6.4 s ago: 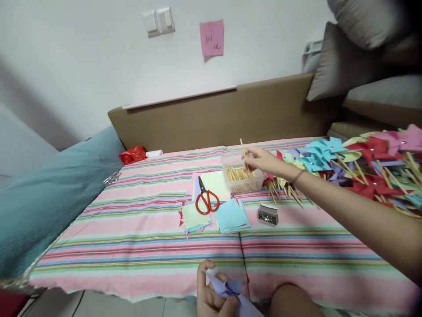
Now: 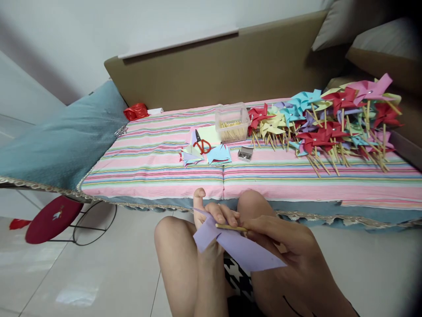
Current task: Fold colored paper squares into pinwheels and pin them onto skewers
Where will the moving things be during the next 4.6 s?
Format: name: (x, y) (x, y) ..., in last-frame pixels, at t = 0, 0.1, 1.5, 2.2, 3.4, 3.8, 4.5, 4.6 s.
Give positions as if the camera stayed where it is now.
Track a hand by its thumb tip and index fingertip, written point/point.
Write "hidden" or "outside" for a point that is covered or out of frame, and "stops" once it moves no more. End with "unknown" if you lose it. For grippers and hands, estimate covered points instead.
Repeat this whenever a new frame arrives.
purple paper pinwheel: (229, 240) (230, 242) (225, 197) (248, 170) (232, 179) (319, 124) (281, 105) (279, 105)
wooden skewer: (234, 229) (234, 230) (240, 207) (262, 197) (252, 209) (323, 158) (284, 124) (282, 125)
left hand: (208, 217)/(204, 194) (207, 220)/(203, 195) (219, 194)/(200, 191) (198, 194)/(199, 192) (229, 190)/(223, 185) (264, 201)/(261, 189) stops
right hand: (250, 233)/(237, 231) (250, 235)/(235, 235) (254, 215)/(254, 211) (266, 212)/(262, 215) (259, 217)/(254, 221) (326, 169)/(322, 171) (281, 127)/(281, 136) (280, 128)/(280, 136)

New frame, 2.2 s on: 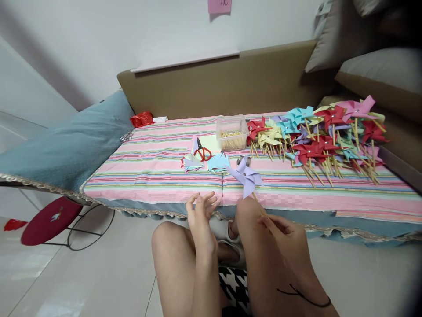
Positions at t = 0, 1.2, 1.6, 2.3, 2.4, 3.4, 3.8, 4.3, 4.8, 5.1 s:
purple paper pinwheel: (245, 177) (231, 185) (311, 138) (278, 118) stops
wooden skewer: (258, 203) (249, 214) (315, 168) (281, 136) (279, 136) hidden hidden hidden hidden hidden
light blue paper square: (218, 162) (218, 162) (218, 162) (218, 162) (218, 162) (213, 161) (216, 155) (229, 176) (247, 195) (251, 206)
left hand: (199, 196)/(200, 195) (227, 195)/(222, 190) (261, 208)/(259, 196) (264, 209)/(258, 196) (263, 209)/(258, 197) (231, 202)/(235, 196) (219, 174)/(220, 169) (207, 163)/(216, 164) (234, 187)/(227, 179) (252, 203)/(235, 188)
right hand: (262, 217)/(258, 220) (255, 222)/(251, 226) (318, 179)/(315, 181) (278, 139)/(278, 147) (278, 139)/(278, 147) (216, 168)/(214, 167) (220, 158)/(219, 161) (242, 180)/(235, 182) (268, 197)/(260, 202) (276, 210)/(269, 210)

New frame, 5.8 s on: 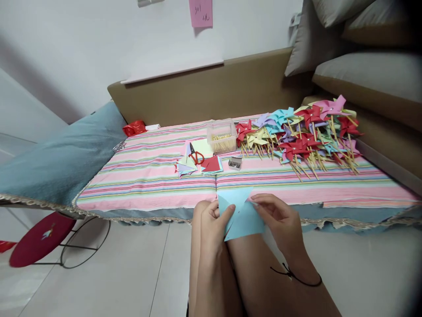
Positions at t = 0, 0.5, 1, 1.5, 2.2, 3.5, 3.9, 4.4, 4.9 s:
left hand: (236, 204)/(232, 204) (236, 205)/(234, 203) (239, 209)/(231, 203) (235, 199)/(232, 197) (230, 199)/(228, 194) (240, 211)/(233, 204) (239, 205)/(230, 203) stops
right hand: (256, 206)/(254, 204) (251, 211)/(241, 208) (245, 207)/(250, 188) (247, 203)/(255, 189) (244, 206)/(252, 190) (243, 208)/(252, 192) (241, 210)/(251, 192) (242, 207)/(252, 191) (244, 208)/(254, 191)

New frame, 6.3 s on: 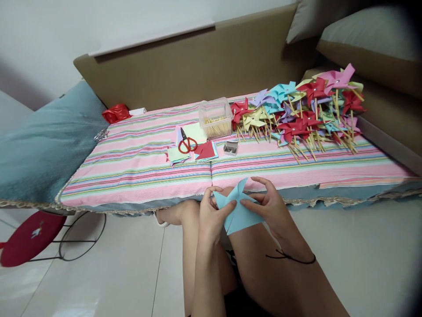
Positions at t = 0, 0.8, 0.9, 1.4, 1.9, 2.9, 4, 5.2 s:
light blue paper square: (239, 207) (236, 200) (237, 202) (237, 211) (221, 192) (229, 190) (232, 198) (228, 199)
left hand: (239, 200)/(223, 192) (236, 195)/(214, 190) (233, 198)/(217, 190) (237, 208)/(219, 194) (219, 190)/(202, 191) (227, 192)/(213, 192) (232, 198)/(210, 195) (232, 198)/(210, 195)

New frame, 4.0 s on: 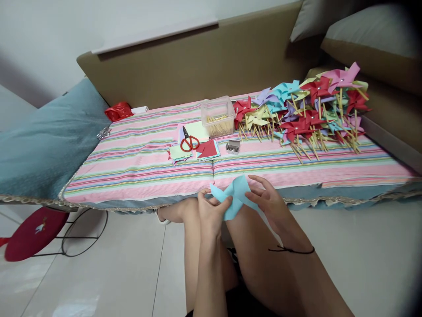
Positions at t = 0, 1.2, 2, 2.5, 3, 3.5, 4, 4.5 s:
light blue paper square: (235, 195) (231, 196) (234, 201) (236, 200) (231, 196) (218, 186) stops
left hand: (235, 195)/(213, 192) (235, 195)/(213, 193) (238, 200)/(215, 193) (240, 200)/(217, 188) (233, 194)/(213, 188) (217, 183)/(201, 184) (215, 180)/(200, 182) (214, 182)/(198, 185)
right hand: (245, 192)/(247, 177) (243, 198)/(238, 197) (240, 200)/(248, 181) (240, 198)/(251, 181) (237, 193)/(244, 178) (235, 147)/(233, 149) (229, 148)/(230, 152) (253, 164)/(253, 168)

